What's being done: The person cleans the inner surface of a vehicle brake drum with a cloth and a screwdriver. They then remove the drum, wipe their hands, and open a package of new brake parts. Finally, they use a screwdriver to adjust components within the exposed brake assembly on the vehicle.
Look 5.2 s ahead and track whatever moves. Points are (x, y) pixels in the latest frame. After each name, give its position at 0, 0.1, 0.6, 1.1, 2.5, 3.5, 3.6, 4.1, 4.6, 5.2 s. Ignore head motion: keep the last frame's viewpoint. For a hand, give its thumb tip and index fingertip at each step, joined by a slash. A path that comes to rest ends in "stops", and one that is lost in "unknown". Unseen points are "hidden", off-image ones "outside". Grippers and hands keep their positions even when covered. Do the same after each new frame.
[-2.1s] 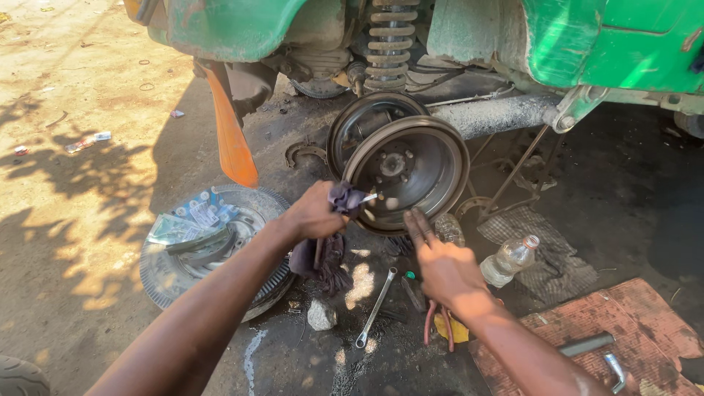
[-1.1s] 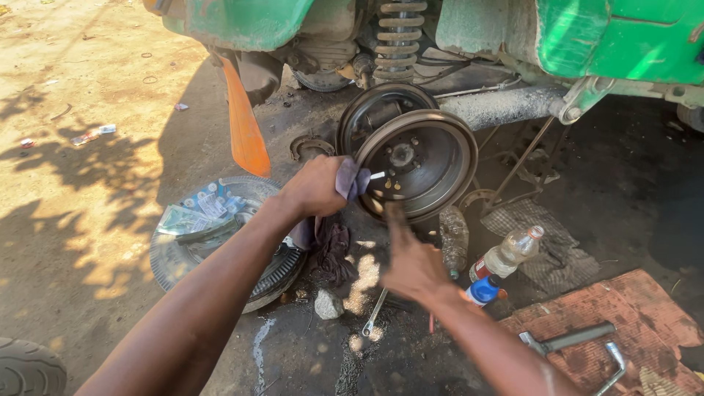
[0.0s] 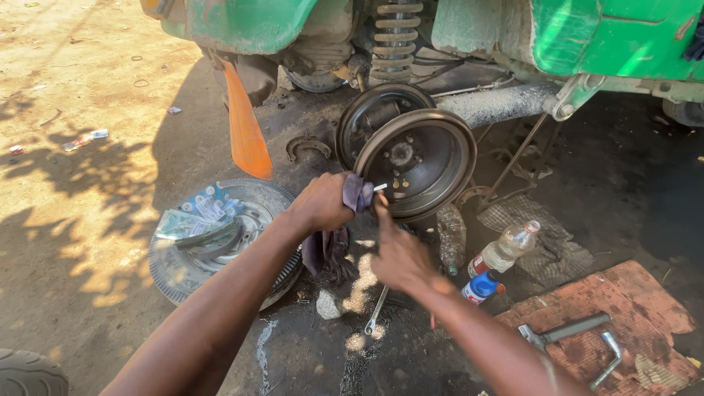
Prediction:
purple cloth: (355, 195) (352, 196) (357, 197) (357, 194) (354, 155) (354, 181) (356, 185) (357, 184) (362, 181) (344, 171)
green-handled screwdriver: (378, 188) (375, 190) (381, 191) (382, 192) (381, 152) (377, 180) (379, 182) (380, 179) (384, 176) (370, 165)
left hand: (366, 192)/(352, 195) (361, 191)/(345, 200) (357, 197)/(351, 192) (352, 205)/(354, 187) (368, 159)/(350, 154) (350, 193)/(346, 181) (348, 197)/(351, 186) (359, 190)/(354, 180) (362, 186)/(359, 174) (360, 181)/(348, 173)
right hand: (390, 264)/(390, 199) (440, 254)/(420, 192) (439, 244)/(434, 183) (442, 250)/(435, 176) (432, 271)/(417, 202) (407, 276)/(399, 202) (449, 258)/(422, 189) (423, 263)/(411, 194) (374, 271)/(389, 199) (424, 263)/(419, 193)

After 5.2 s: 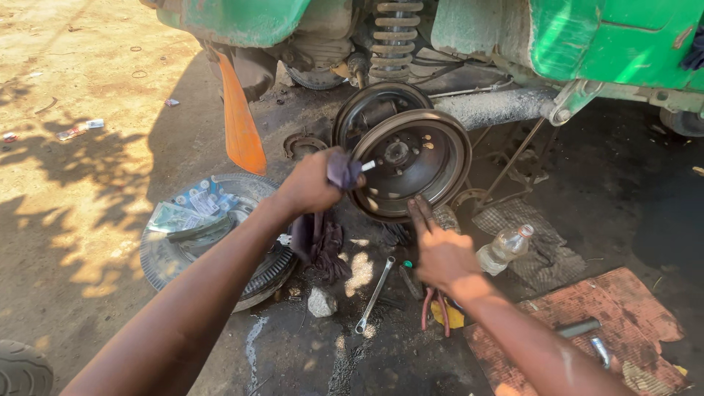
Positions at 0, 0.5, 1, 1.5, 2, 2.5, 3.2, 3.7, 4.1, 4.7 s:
purple cloth: (342, 172) (351, 195) (345, 175) (344, 177) (350, 195) (351, 196) (346, 174) (345, 176) (353, 180) (352, 183)
green-handled screwdriver: (367, 166) (374, 191) (369, 175) (368, 173) (373, 190) (373, 199) (369, 173) (369, 175) (376, 178) (376, 181)
left hand: (357, 182)/(346, 173) (359, 202)/(351, 189) (366, 186)/(354, 181) (365, 188)/(361, 186) (358, 204)/(351, 201) (352, 211)/(344, 189) (366, 187)/(354, 176) (363, 189)/(356, 187) (363, 189)/(347, 189) (351, 189)/(342, 196)
right hand: (419, 265)/(416, 195) (413, 229)/(411, 206) (411, 217)/(404, 198) (410, 216)/(398, 204) (382, 210)/(380, 201) (416, 200)/(416, 188) (415, 219)/(398, 206) (403, 214)/(401, 204) (420, 219)/(408, 207) (390, 264)/(389, 201)

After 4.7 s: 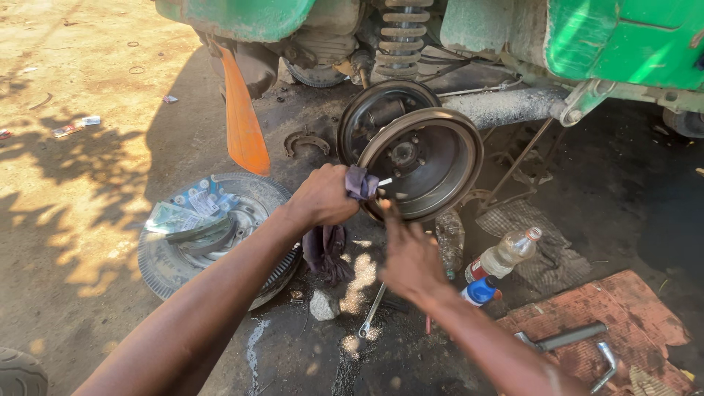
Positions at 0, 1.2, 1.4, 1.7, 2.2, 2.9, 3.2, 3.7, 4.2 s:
purple cloth: (360, 185) (360, 188) (359, 191) (361, 196) (361, 197) (352, 201) (356, 169) (360, 191) (356, 191)
green-handled screwdriver: (384, 183) (385, 183) (382, 186) (384, 190) (383, 190) (373, 194) (381, 164) (385, 190) (381, 191)
left hand: (359, 190)/(349, 198) (350, 200)/(350, 197) (353, 203)/(356, 200) (359, 205)/(364, 201) (360, 209)/(357, 206) (349, 214)/(346, 204) (353, 185)/(359, 170) (366, 192)/(356, 188) (362, 194)/(350, 189)
right hand: (397, 268)/(396, 203) (424, 270)/(423, 197) (382, 272)/(395, 199) (388, 273)/(399, 203) (422, 272)/(419, 199) (429, 263)/(428, 193) (397, 276)/(411, 202) (390, 276)/(403, 202) (443, 258)/(433, 184)

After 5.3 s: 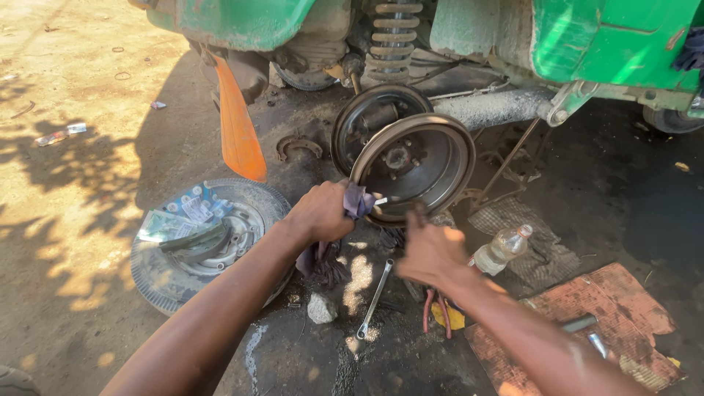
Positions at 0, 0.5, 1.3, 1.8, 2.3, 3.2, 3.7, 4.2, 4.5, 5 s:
purple cloth: (356, 202) (358, 203) (361, 208) (369, 204) (355, 206) (343, 192) (350, 183) (353, 197) (354, 197) (345, 162)
green-handled screwdriver: (380, 201) (381, 201) (382, 206) (391, 201) (378, 204) (366, 188) (374, 179) (375, 195) (375, 193) (367, 156)
left hand: (347, 214)/(348, 193) (346, 217)/(346, 197) (350, 224)/(347, 211) (362, 216)/(363, 201) (349, 215)/(349, 196) (358, 186)/(346, 187) (348, 196)/(351, 184) (348, 214)/(355, 200) (348, 213)/(356, 197) (344, 176)/(353, 163)
right hand: (418, 267)/(420, 207) (395, 273)/(394, 206) (436, 248)/(421, 190) (413, 265)/(408, 198) (448, 245)/(422, 195) (417, 271)/(402, 203) (391, 271)/(395, 208) (359, 262)/(379, 202) (373, 267)/(392, 196) (397, 274)/(390, 203)

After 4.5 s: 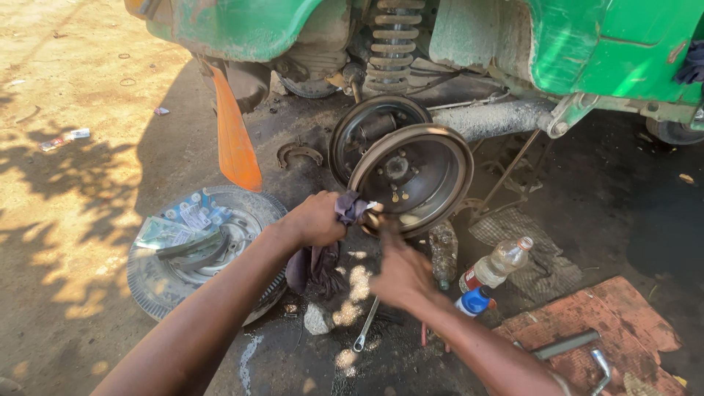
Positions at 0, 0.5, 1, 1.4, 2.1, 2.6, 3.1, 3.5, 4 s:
purple cloth: (349, 209) (340, 175) (324, 175) (343, 202) (346, 211) (347, 213) (339, 205) (346, 181) (351, 182)
green-handled screwdriver: (371, 206) (362, 169) (344, 166) (364, 200) (366, 208) (366, 208) (359, 200) (366, 176) (371, 174)
left hand: (343, 225)/(351, 209) (338, 189)/(348, 176) (344, 174)/(329, 184) (338, 216)/(341, 206) (341, 228)/(340, 216) (337, 226)/(329, 213) (361, 219)/(335, 220) (356, 195)/(339, 171) (341, 197)/(338, 165)
right hand: (368, 280)/(387, 208) (392, 288)/(385, 216) (428, 280)/(418, 208) (418, 287)/(411, 214) (436, 280)/(415, 216) (427, 269)/(412, 210) (447, 223)/(442, 209) (485, 182)/(472, 202) (437, 193)/(451, 169)

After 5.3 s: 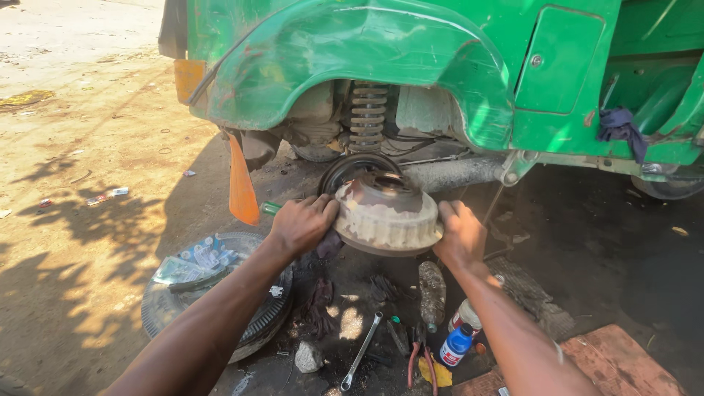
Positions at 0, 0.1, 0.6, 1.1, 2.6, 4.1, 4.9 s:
metal brake drum: (387, 215) (391, 209) (388, 216) (322, 252) (246, 264) (239, 257) (239, 257)
purple cloth: (329, 242) (335, 240) (327, 248) (256, 261) (212, 301) (180, 346) (255, 288)
green-handled screwdriver: (273, 209) (275, 208) (273, 205) (279, 265) (201, 317) (212, 371) hidden
left hand: (326, 214)/(330, 200) (331, 213)/(335, 199) (327, 218)/(329, 205) (271, 252)/(266, 245) (214, 273)/(201, 279) (202, 324)/(191, 323) (269, 266)/(271, 250)
right hand: (434, 224)/(439, 206) (436, 222)/(443, 207) (428, 230)/(437, 218) (362, 271)/(375, 244) (275, 247)/(280, 245) (286, 363)/(285, 355) (291, 263)/(287, 269)

